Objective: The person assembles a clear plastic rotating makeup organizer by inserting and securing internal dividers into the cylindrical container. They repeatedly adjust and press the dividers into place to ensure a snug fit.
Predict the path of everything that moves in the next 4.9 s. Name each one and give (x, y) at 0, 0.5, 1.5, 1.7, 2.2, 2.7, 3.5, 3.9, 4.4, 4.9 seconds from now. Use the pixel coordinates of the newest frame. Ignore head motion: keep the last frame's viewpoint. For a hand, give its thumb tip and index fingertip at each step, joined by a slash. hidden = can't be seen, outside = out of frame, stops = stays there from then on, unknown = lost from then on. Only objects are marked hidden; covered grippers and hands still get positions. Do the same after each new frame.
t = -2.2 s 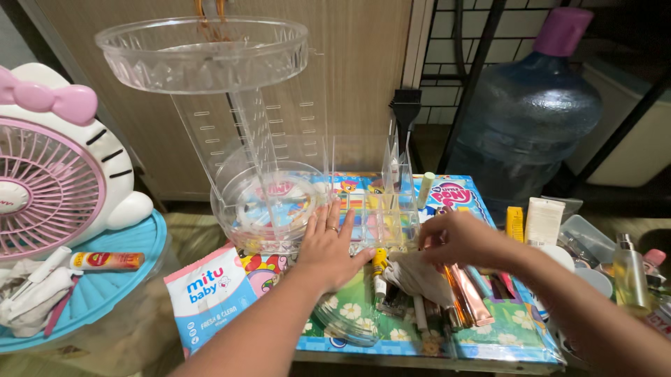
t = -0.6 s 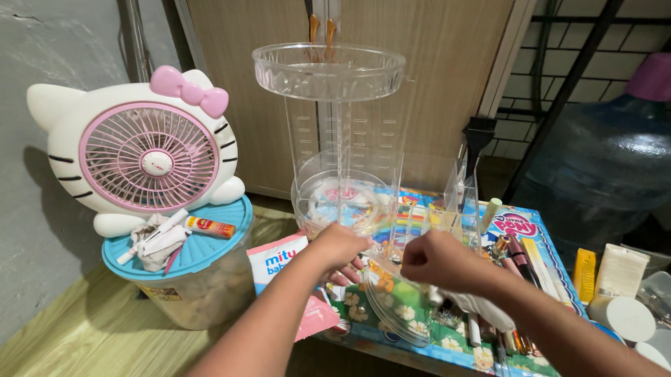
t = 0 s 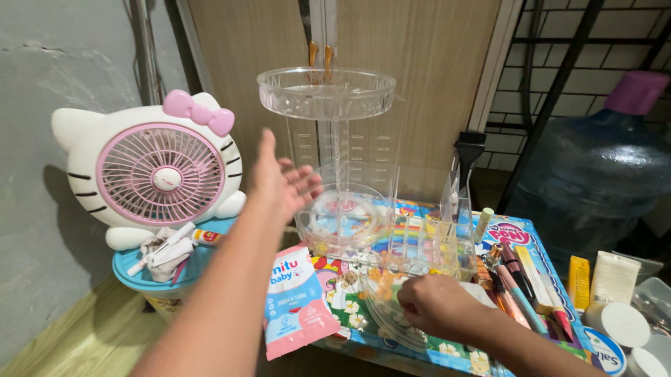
left hand: (267, 136)/(287, 165) (292, 91)/(290, 104) (334, 87)/(330, 105) (335, 87)/(329, 103) (330, 90)/(316, 105) (328, 89)/(312, 108) (331, 94)/(319, 104) (321, 115)/(317, 143) (330, 220)/(334, 220) (345, 272)/(351, 271)
right hand: (408, 313)/(417, 311) (401, 153)/(396, 165) (403, 71)/(394, 96) (408, 84)/(404, 89) (405, 114)/(399, 105) (403, 111)/(396, 110) (404, 110)/(400, 113) (424, 162)/(418, 166) (424, 266)/(420, 263) (406, 276)/(407, 275)

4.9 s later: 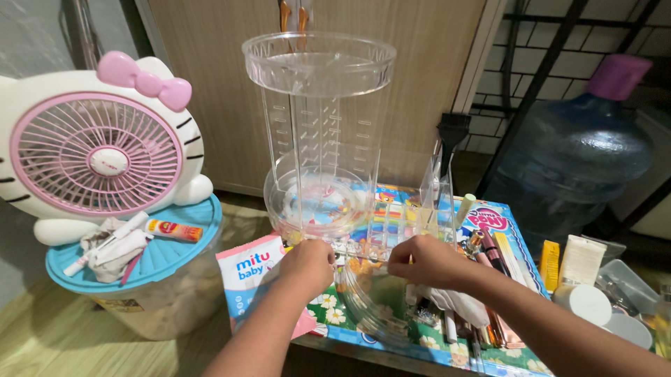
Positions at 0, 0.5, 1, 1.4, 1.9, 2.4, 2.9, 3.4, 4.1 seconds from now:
small black tweezers: hidden hidden hidden hidden hidden hidden hidden (382, 264) (398, 223)
left hand: (325, 268)/(331, 265) (322, 269)/(325, 268) (324, 265)/(325, 266) (328, 264)/(326, 261) (320, 258)/(320, 262) (327, 268)/(328, 268) (335, 255)/(336, 257) (341, 251)/(341, 253) (356, 244)/(356, 245)
right hand: (392, 271)/(392, 270) (386, 289)/(386, 286) (411, 271)/(410, 268) (408, 268)/(405, 270) (406, 268)/(405, 271) (409, 269)/(406, 272) (406, 269)/(408, 270) (400, 269)/(401, 269) (401, 211)/(403, 211)

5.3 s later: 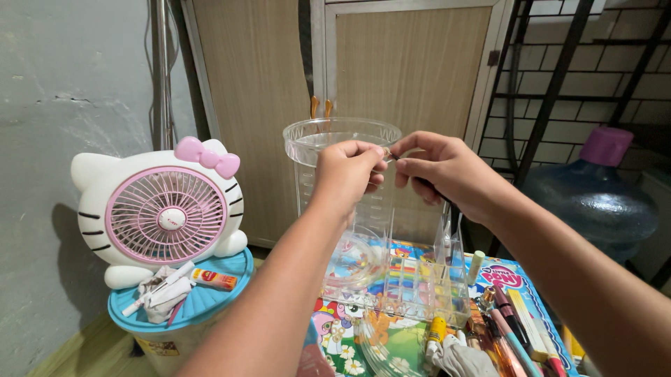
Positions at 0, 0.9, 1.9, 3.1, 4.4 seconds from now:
clear plastic rotating makeup organizer: (348, 207) (338, 202) stops
small black tweezers: (417, 176) hidden (356, 150) (361, 149) (364, 147)
left hand: (381, 149)/(385, 155) (316, 170)/(314, 142) (326, 170)/(330, 124) (331, 167)/(329, 160) (340, 171)/(333, 158)
right hand: (400, 164)/(392, 160) (350, 142)/(345, 141) (343, 158)/(346, 158) (345, 158)/(345, 159) (349, 152)/(347, 152)

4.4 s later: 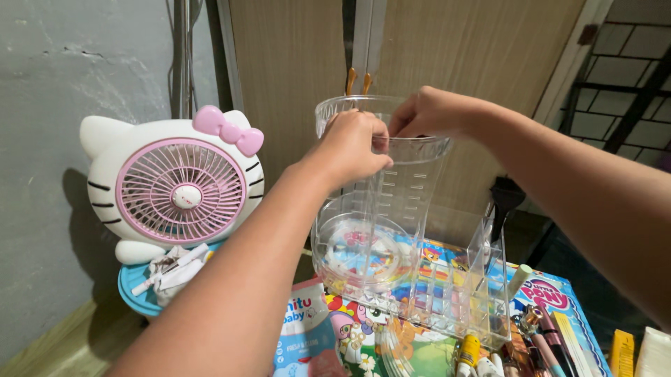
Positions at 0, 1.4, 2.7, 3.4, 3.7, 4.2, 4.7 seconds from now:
left hand: (388, 165)/(380, 149) (375, 163)/(380, 154) (376, 163)/(379, 151) (378, 161)/(382, 151) (380, 161)/(383, 150) (382, 166)/(377, 148) (385, 162)/(387, 132)
right hand: (398, 142)/(395, 141) (398, 153)/(396, 153) (389, 150)/(396, 155) (388, 152)/(391, 154) (388, 152)/(391, 154) (392, 146)/(394, 148) (390, 150)/(387, 150)

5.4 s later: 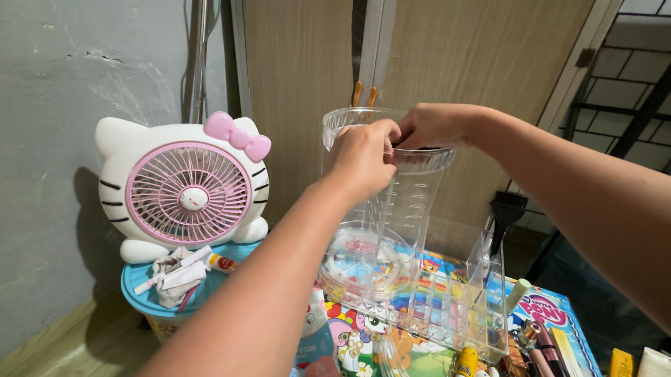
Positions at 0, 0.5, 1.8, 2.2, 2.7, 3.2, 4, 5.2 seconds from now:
small black tweezers: (416, 149) (411, 149) (437, 104) (506, 161) (455, 279) (442, 317) (447, 321) (452, 340)
left hand: (390, 168)/(395, 140) (388, 165)/(396, 135) (404, 174)/(425, 130) (429, 200)/(416, 137) (442, 219)/(448, 153) (380, 310)/(387, 309) (370, 320)/(372, 321) (356, 362)/(360, 362)
right hand: (394, 156)/(396, 159) (390, 157)/(403, 161) (432, 107)/(434, 102) (508, 169)/(500, 161) (457, 289)/(450, 283) (433, 322)/(433, 328) (441, 327)/(434, 331) (449, 348)/(441, 350)

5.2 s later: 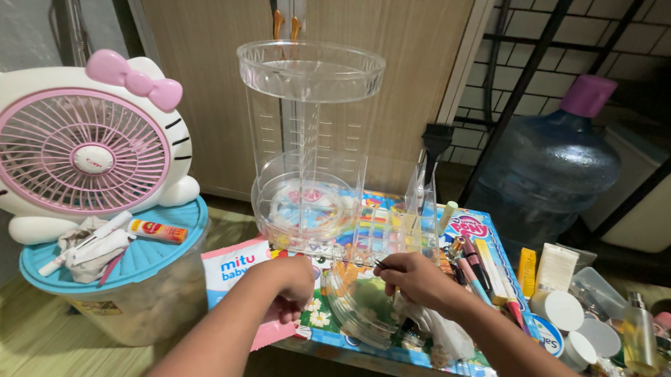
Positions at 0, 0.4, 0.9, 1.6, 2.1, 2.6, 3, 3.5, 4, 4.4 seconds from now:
small black tweezers: (386, 267) (399, 260) (396, 235) (413, 169) (422, 99) (403, 37) (392, 24) (341, 50) (292, 47) (304, 65)
left hand: (298, 305)/(302, 304) (301, 285)/(305, 281) (342, 242)/(341, 239) (333, 157)/(329, 142) (323, 109)/(293, 57) (320, 104)/(298, 45) (312, 119)/(290, 60) (308, 121)/(284, 59) (258, 98)/(235, 44) (276, 110)/(269, 58)
right hand: (383, 274)/(377, 279) (398, 271)/(390, 273) (388, 243)/(382, 242) (393, 177)/(390, 180) (400, 107)/(399, 112) (382, 53)/(384, 57) (380, 50)/(383, 53) (339, 73)/(343, 72) (290, 67)/(301, 81) (295, 80)/(301, 91)

